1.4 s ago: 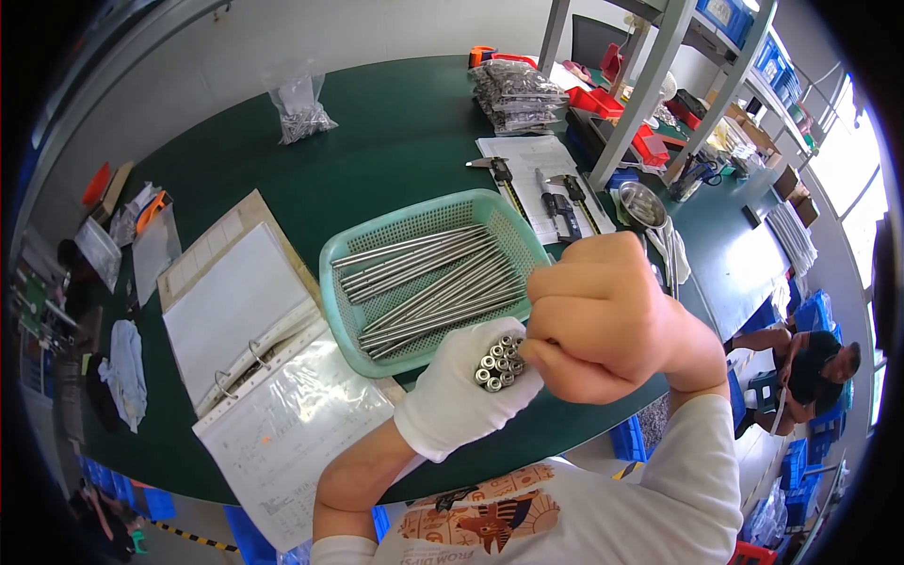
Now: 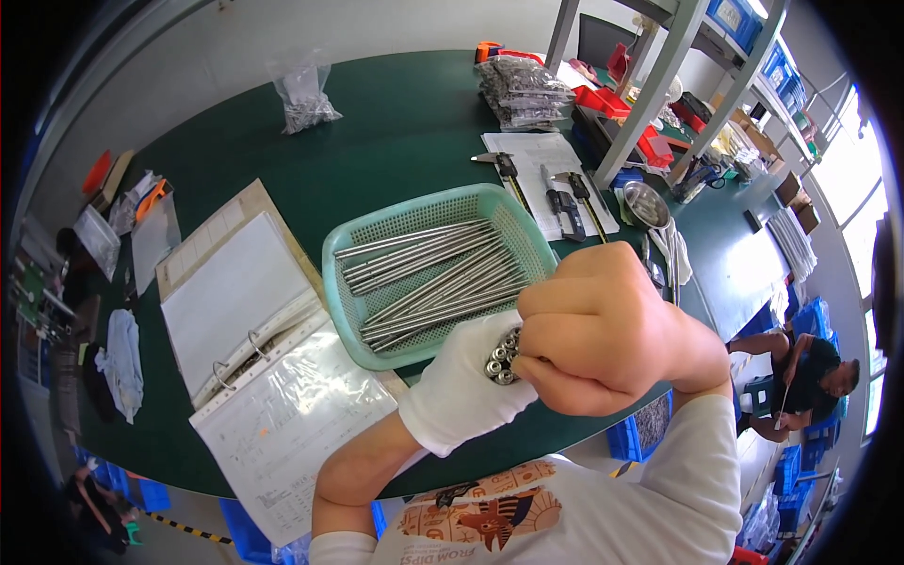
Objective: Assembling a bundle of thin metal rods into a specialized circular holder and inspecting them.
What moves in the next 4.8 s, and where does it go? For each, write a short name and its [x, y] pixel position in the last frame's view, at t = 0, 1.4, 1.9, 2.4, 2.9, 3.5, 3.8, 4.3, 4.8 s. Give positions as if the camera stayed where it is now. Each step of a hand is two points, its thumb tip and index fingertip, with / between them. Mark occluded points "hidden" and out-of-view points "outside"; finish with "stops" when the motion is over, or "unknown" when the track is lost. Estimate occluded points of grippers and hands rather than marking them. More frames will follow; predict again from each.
bundle of thin metal rods: [503, 359] [510, 363] [513, 358] [508, 364] [503, 366] [499, 354] [500, 358] [507, 371] [532, 349]
small steel pin gauge: hidden hidden [542, 307] [539, 331] [534, 337] hidden hidden hidden [664, 297]
left hand: [543, 361]/[543, 338] [554, 360]/[547, 346] [563, 354]/[558, 337] [555, 358]/[557, 333] [553, 356]/[549, 333] [546, 359]/[548, 336] [548, 359]/[548, 339] [547, 364]/[546, 348] [569, 358]/[554, 358]
right hand: [524, 359]/[557, 351] [524, 329]/[545, 328] [524, 317]/[532, 312] [520, 342]/[522, 331] [520, 343]/[530, 331] [511, 366]/[521, 353] [515, 373]/[525, 358] [506, 361]/[519, 352] [683, 303]/[658, 294]

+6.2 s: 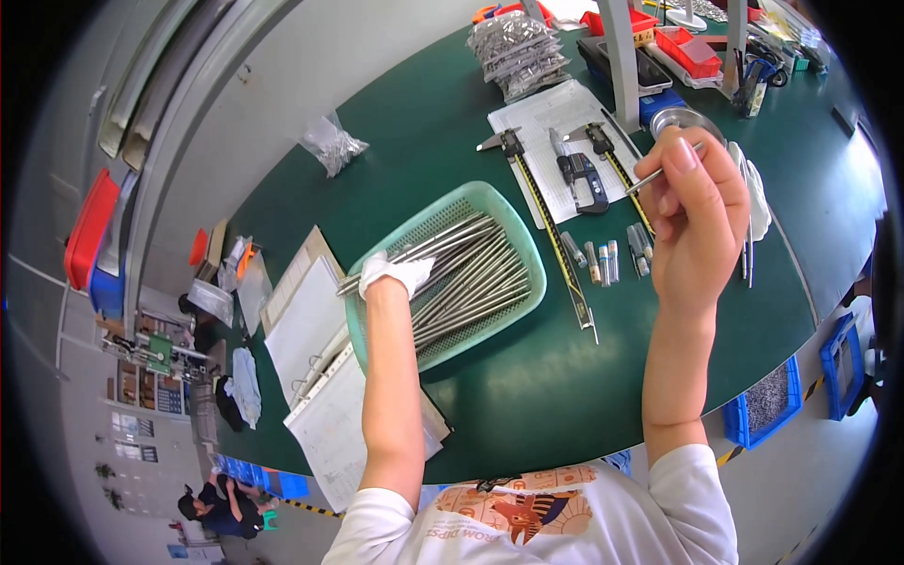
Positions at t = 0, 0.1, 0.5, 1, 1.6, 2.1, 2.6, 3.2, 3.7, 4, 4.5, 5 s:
bundle of thin metal rods: [466, 294] [466, 294] [466, 294] [471, 294] [458, 297] [331, 283] [476, 362] [423, 364] [447, 374] [446, 374] [448, 379] [440, 378]
small steel pin gauge: [664, 168] [639, 163] [563, 185] [558, 186] [541, 176] [543, 192] [506, 285] [500, 299] [377, 359] [375, 356] [367, 366] [359, 361]
left hand: [381, 249]/[398, 243] [387, 252]/[416, 254] [419, 266]/[425, 266] [459, 336]/[444, 287] [442, 318]/[443, 301] [399, 325]/[384, 303] [495, 380]/[490, 369] [460, 365]/[438, 361] [474, 379]/[453, 361] [468, 382]/[449, 356] [469, 385]/[452, 359] [465, 380]/[444, 363]
right hand: [680, 138]/[650, 166] [650, 135]/[625, 163] [558, 168]/[558, 194] [553, 171]/[554, 195] [534, 162]/[544, 187] [536, 180]/[546, 199] [506, 266]/[513, 276] [494, 280]/[497, 294] [370, 349]/[382, 344] [371, 343]/[383, 340] [367, 357]/[375, 352] [358, 347]/[370, 340]

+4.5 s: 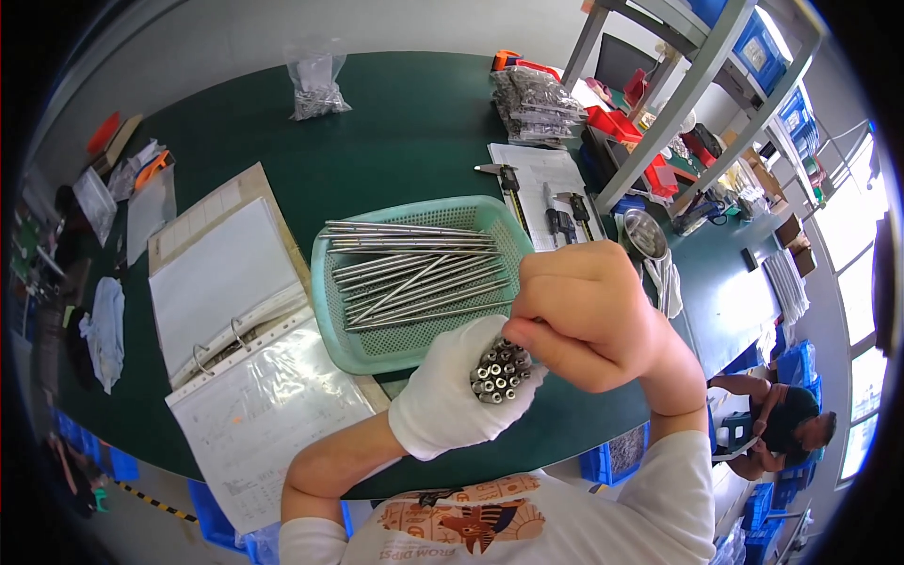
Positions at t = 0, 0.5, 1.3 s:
right hand: [517, 329]/[533, 324] [529, 314]/[544, 308] [531, 334]/[553, 322]

